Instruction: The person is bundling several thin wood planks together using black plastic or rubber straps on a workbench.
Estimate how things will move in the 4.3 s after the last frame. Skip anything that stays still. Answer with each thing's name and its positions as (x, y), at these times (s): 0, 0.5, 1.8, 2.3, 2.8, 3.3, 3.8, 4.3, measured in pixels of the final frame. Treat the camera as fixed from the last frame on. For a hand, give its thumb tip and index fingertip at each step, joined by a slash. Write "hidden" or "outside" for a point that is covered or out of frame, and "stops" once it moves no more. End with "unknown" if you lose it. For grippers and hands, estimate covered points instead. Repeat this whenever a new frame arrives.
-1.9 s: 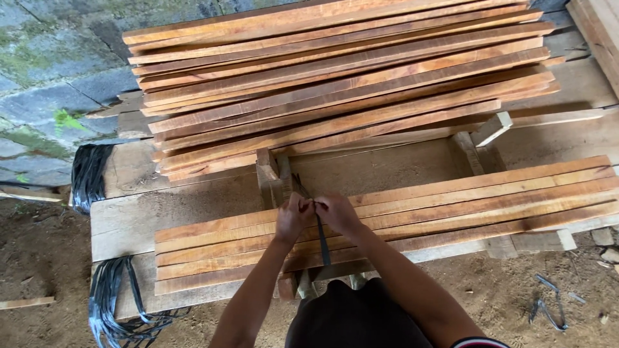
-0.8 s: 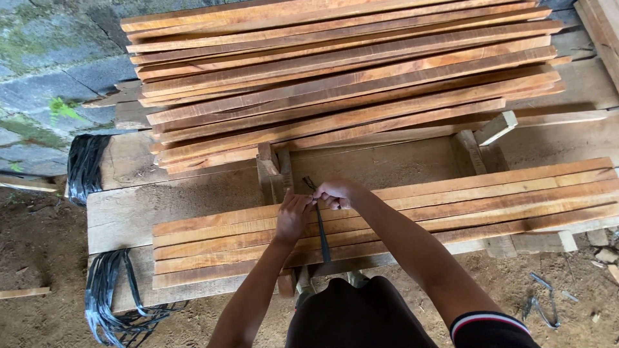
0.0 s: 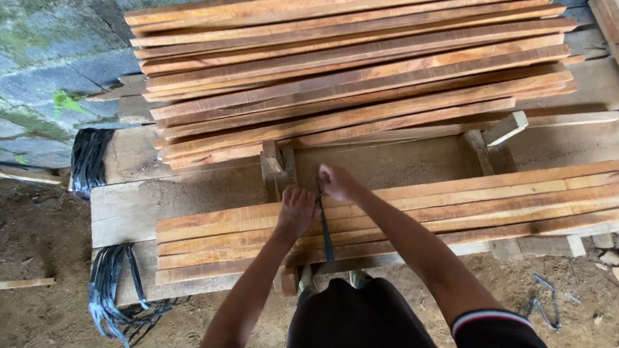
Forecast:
bundle of thin wood planks: (392, 218) (392, 218) (389, 215) (390, 222) (384, 217) (384, 214) (381, 226) (380, 216)
black tie strap: (324, 222) (323, 222) (327, 225) (336, 215) stops
left hand: (318, 202)/(310, 199) (318, 201)/(313, 201) (324, 209)/(318, 211) (281, 207)/(269, 197) (262, 234)/(251, 210) (264, 252)/(253, 231) (212, 279)/(220, 256) (162, 268)/(152, 262)
right hand: (325, 186)/(324, 182) (325, 189)/(326, 180) (325, 171)/(326, 171) (323, 189)/(332, 198) (325, 195)/(330, 187) (318, 214)/(330, 194) (261, 244)/(283, 228) (273, 236)/(293, 227)

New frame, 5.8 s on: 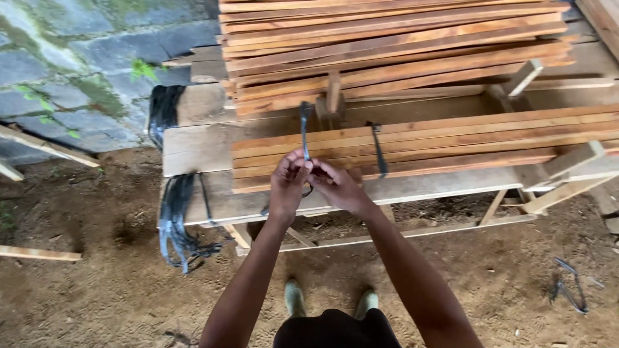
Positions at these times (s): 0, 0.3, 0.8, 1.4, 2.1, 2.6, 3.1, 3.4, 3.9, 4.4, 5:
black tie strap: (308, 169) (375, 168) (432, 156) (449, 104) (476, 99) (508, 92) (519, 92) (510, 103) (501, 103) (462, 105) (470, 134)
left hand: (311, 160)/(306, 147) (353, 158)/(356, 150) (357, 141)/(361, 138) (430, 95)/(432, 94) (419, 90)/(420, 90) (496, 71)/(503, 79) (479, 91)/(471, 97) (481, 99)/(473, 102) (472, 107)/(472, 106) (411, 134)/(409, 132) (488, 140)/(480, 120)
right hand: (314, 183)/(310, 165) (391, 179)/(383, 178) (492, 171)/(489, 169) (450, 114)/(461, 82) (522, 105)/(513, 103) (526, 93)/(523, 93) (564, 94)/(559, 96) (563, 101)/(562, 104) (512, 101)/(510, 101) (484, 108)/(482, 109) (462, 120)/(460, 124)

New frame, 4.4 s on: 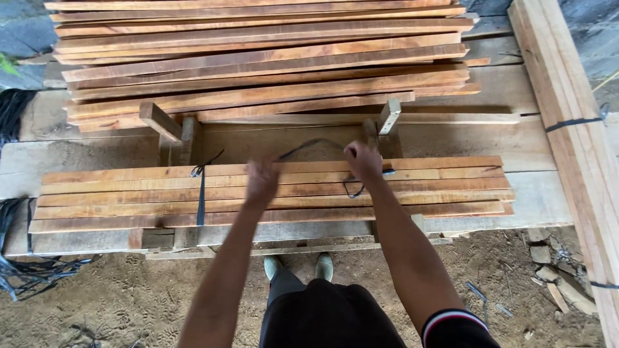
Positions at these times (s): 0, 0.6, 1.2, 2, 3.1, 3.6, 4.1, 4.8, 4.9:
black tie strap: (329, 142) (348, 171) (275, 154) (339, 219) (354, 199) (343, 184) stops
left hand: (274, 170)/(272, 167) (320, 199)/(316, 173) (337, 231)/(333, 227) (343, 235)/(352, 229) (347, 205)/(347, 204) (343, 149)/(339, 154) (350, 159)/(340, 159) (358, 161)/(347, 154) (356, 166)/(346, 166)
right hand: (346, 151)/(348, 149) (340, 155)/(341, 157) (343, 154)/(344, 158) (346, 157)/(346, 157) (357, 163)/(356, 164) (344, 149)/(342, 150) (350, 150)/(350, 148) (350, 142)/(350, 154) (350, 144)/(347, 149)

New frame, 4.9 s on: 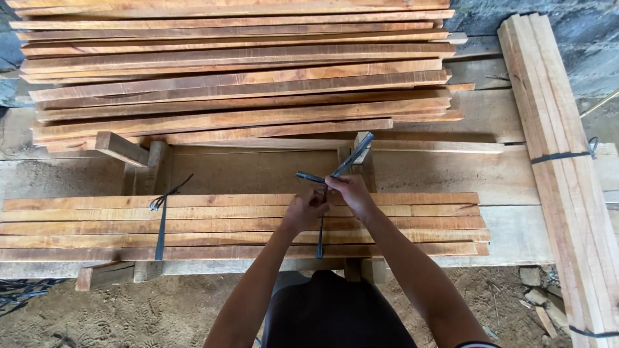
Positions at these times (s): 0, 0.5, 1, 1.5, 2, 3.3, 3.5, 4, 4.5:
left hand: (331, 204)/(322, 201) (322, 198)/(327, 196) (331, 198)/(330, 210) (319, 152)/(323, 167) (334, 159)/(321, 140) (324, 183)/(331, 193) (328, 179)/(331, 185) (328, 180)/(325, 194) (318, 182)/(319, 187)
right hand: (327, 178)/(325, 181) (329, 181)/(328, 182) (326, 169)/(322, 176) (324, 189)/(321, 185) (319, 176)/(323, 183) (336, 191)/(330, 186) (333, 191)/(333, 187) (328, 170)/(334, 178) (324, 176)/(328, 172)

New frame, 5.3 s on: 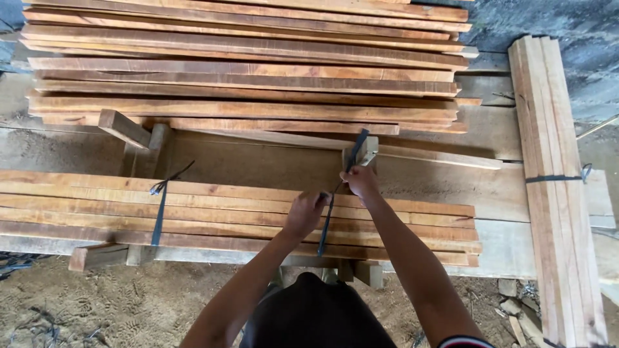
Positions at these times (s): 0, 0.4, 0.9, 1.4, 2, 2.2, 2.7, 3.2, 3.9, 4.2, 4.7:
black tie strap: (328, 217) (325, 217) (325, 224) (326, 202) (319, 225) (321, 223) (323, 210) (319, 232) (321, 226) (318, 230) (321, 225)
left hand: (327, 198)/(328, 197) (328, 178)/(330, 187) (319, 195)/(325, 212) (318, 201)/(328, 209) (314, 188)/(311, 202) (312, 200)/(311, 213) (321, 200)/(325, 217) (317, 207)/(320, 202) (326, 198)/(323, 212) (316, 202)/(321, 209) (316, 197)/(333, 205)
right hand: (342, 175)/(349, 180) (331, 155)/(324, 160) (332, 153)/(333, 164) (312, 163)/(316, 174) (315, 160)/(318, 173) (323, 154)/(326, 167) (315, 161)/(318, 171) (317, 157)/(321, 170) (316, 160)/(319, 171) (317, 156)/(321, 168) (311, 160)/(317, 171)

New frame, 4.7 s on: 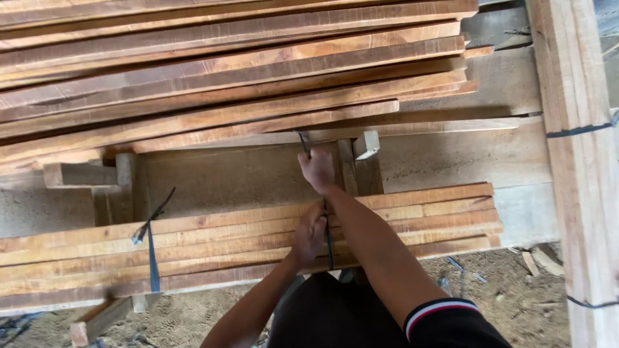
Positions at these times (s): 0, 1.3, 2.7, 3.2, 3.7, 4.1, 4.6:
left hand: (318, 213)/(338, 214) (316, 208)/(323, 220) (312, 182)/(315, 173) (320, 186)/(316, 196) (327, 189)/(325, 195) (327, 197)/(323, 184) (329, 202)/(330, 198)
right hand: (303, 155)/(312, 167) (303, 153)/(310, 166) (339, 219)/(324, 200) (332, 223)/(326, 210) (357, 207)/(339, 195) (351, 190)/(338, 167) (328, 160)/(319, 136)

